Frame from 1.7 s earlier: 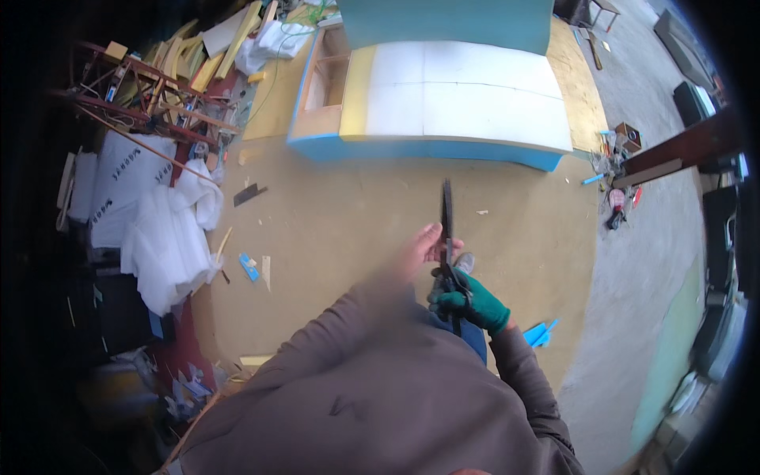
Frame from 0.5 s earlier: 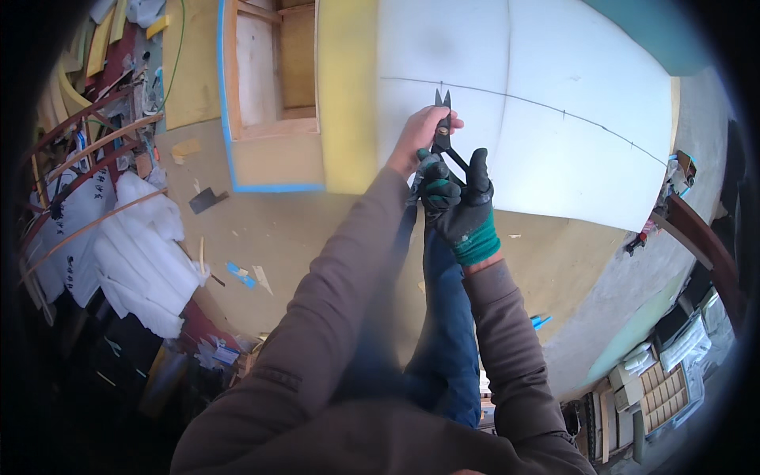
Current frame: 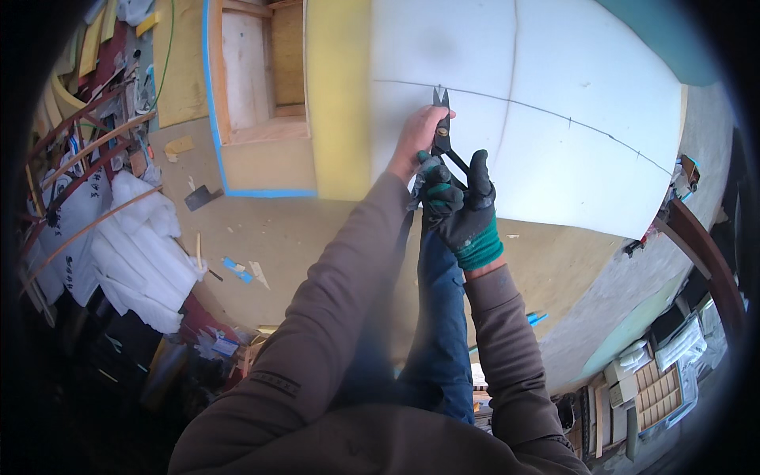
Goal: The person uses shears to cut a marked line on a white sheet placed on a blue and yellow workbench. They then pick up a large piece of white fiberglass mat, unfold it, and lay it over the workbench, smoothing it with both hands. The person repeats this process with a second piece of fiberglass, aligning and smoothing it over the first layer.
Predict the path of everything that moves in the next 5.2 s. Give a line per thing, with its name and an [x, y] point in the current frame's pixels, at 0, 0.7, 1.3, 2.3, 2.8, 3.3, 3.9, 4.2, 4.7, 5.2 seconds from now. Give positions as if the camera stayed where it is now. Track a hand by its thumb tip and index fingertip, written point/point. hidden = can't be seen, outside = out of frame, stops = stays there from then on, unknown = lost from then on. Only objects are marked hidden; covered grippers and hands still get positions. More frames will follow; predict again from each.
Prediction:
large black shears: [442, 132] [442, 113] [440, 99] [437, 101] [469, 166] [557, 212] [588, 195] [583, 167] [586, 157] [567, 139]
left hand: [439, 111]/[449, 117] [442, 95]/[452, 106] [423, 91]/[440, 97] [419, 95]/[436, 103] [428, 116]/[442, 134] [434, 115]/[430, 89] [431, 113]/[407, 85] [433, 115]/[410, 98] [441, 120]/[418, 96] [568, 124]/[573, 141]
right hand: [485, 151]/[422, 153] [486, 109]/[428, 115] [475, 92]/[439, 92] [460, 97]/[436, 96] [506, 179]/[457, 191] [580, 233]/[545, 236] [610, 214]/[575, 219] [610, 185]/[567, 183] [614, 169]/[570, 167] [604, 136]/[574, 135]

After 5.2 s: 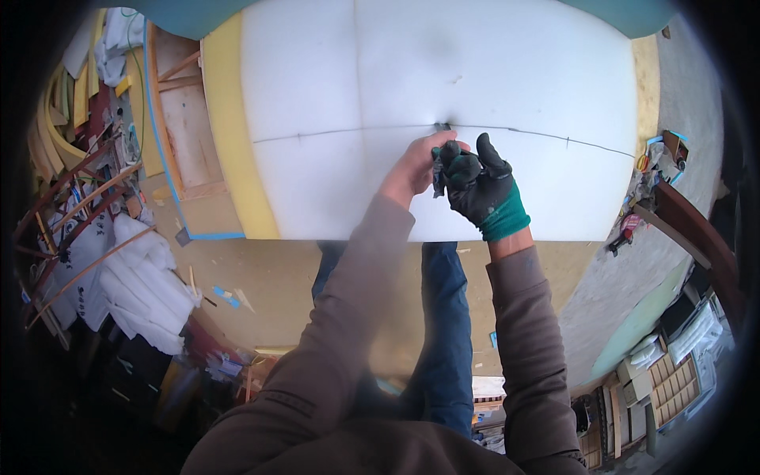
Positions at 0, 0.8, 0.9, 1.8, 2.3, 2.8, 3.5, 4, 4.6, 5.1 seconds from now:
large black shears: [444, 150] [443, 144] [446, 148] [587, 222] [576, 188] [584, 187] [575, 176] [580, 178] [571, 161] [558, 150]
left hand: [451, 130]/[465, 147] [435, 128]/[459, 140] [431, 136]/[458, 149] [432, 145]/[412, 114] [434, 167]/[410, 131] [433, 165]/[411, 131] [571, 157]/[571, 169] [572, 160]/[571, 171] [562, 142]/[568, 156] [548, 126]/[553, 139]
right hand: [486, 134]/[443, 144] [472, 129]/[441, 139] [478, 140]/[444, 150] [609, 232]/[571, 240] [603, 200]/[561, 206] [612, 199]/[568, 202] [615, 187]/[578, 190] [617, 186]/[582, 188] [606, 157]/[588, 157] [586, 133]/[570, 138]

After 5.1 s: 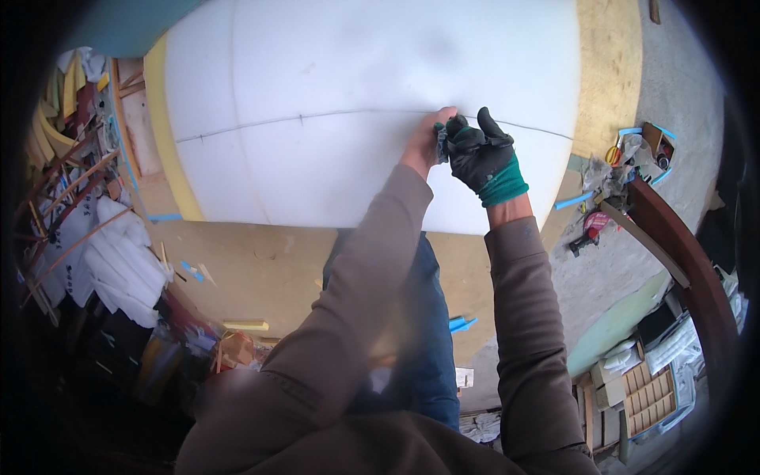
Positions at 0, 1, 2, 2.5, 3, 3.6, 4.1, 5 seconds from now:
large black shears: [451, 129] [524, 267] [511, 285] [485, 338] [475, 354] [421, 395] [376, 394] [357, 444]
left hand: [450, 104]/[454, 118] [444, 132]/[441, 109] [418, 184]/[416, 154] [379, 364]/[382, 340] [365, 374]/[374, 356] [385, 354]/[380, 345] [478, 343]/[478, 333] [458, 379]/[454, 375]
right hand: [483, 107]/[455, 113] [526, 286]/[496, 281] [493, 311]/[488, 300] [478, 334]/[474, 331] [469, 358]/[471, 352] [418, 393]/[417, 392] [375, 392]/[373, 392] [358, 442]/[355, 440]

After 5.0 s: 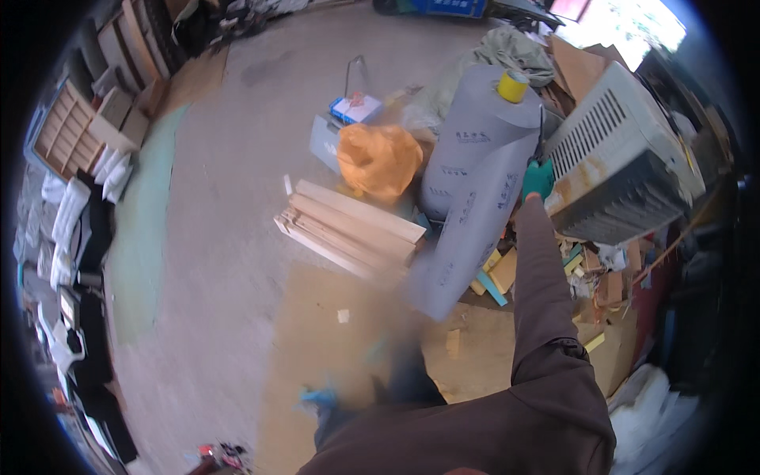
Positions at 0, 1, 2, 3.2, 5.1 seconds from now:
left hand: [300, 446]/[305, 450] [453, 446]/[451, 443] unknown
right hand: [537, 162]/[542, 161] [367, 354]/[364, 354] outside outside outside

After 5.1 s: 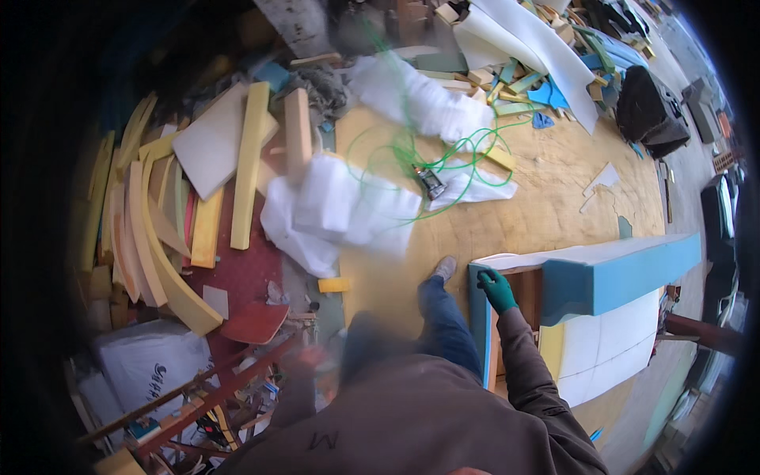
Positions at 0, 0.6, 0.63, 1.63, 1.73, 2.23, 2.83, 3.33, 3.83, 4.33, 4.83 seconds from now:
white fiber batting sheet: [422, 101] [422, 101] [422, 101] [441, 52] [438, 22] outside [529, 229] [517, 434] [524, 463] outside outside
left hand: [314, 345]/[317, 348] [422, 159]/[417, 164] [427, 156]/[422, 160] [422, 8]/[419, 9] outside outside [549, 369]/[548, 364] [474, 459]/[482, 461] outside/[491, 469] [525, 454]/[535, 444] [536, 454]/[542, 442]
right hand: [480, 274]/[479, 271] [509, 267]/[512, 266] [503, 265]/[508, 263] [474, 251]/[479, 249] [480, 239]/[484, 239] [600, 181]/[590, 172] [585, 373]/[583, 356] [469, 456]/[468, 436] outside outside outside

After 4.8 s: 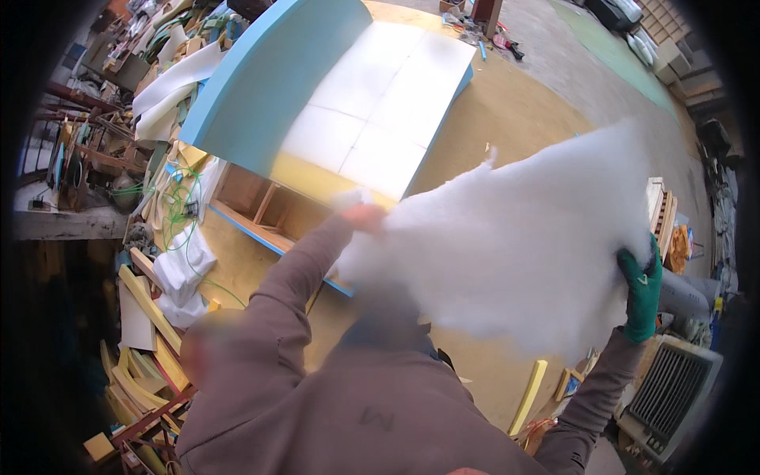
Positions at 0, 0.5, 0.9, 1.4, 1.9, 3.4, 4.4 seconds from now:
white fiber batting sheet: [505, 243] [467, 122] [422, 69] [404, 78] [396, 99] [378, 136] [379, 127]
left hand: [382, 240]/[381, 223] [344, 178]/[341, 179] [336, 126]/[333, 130] [349, 109]/[338, 107] [433, 107]/[420, 98] [341, 211]/[330, 223] [334, 197]/[324, 205]
right hand: [622, 254]/[634, 226] [567, 88]/[566, 81] [494, 23]/[492, 22] [429, 38]/[430, 38] [455, 52]/[454, 45] [385, 77]/[376, 68] [364, 87]/[356, 77]

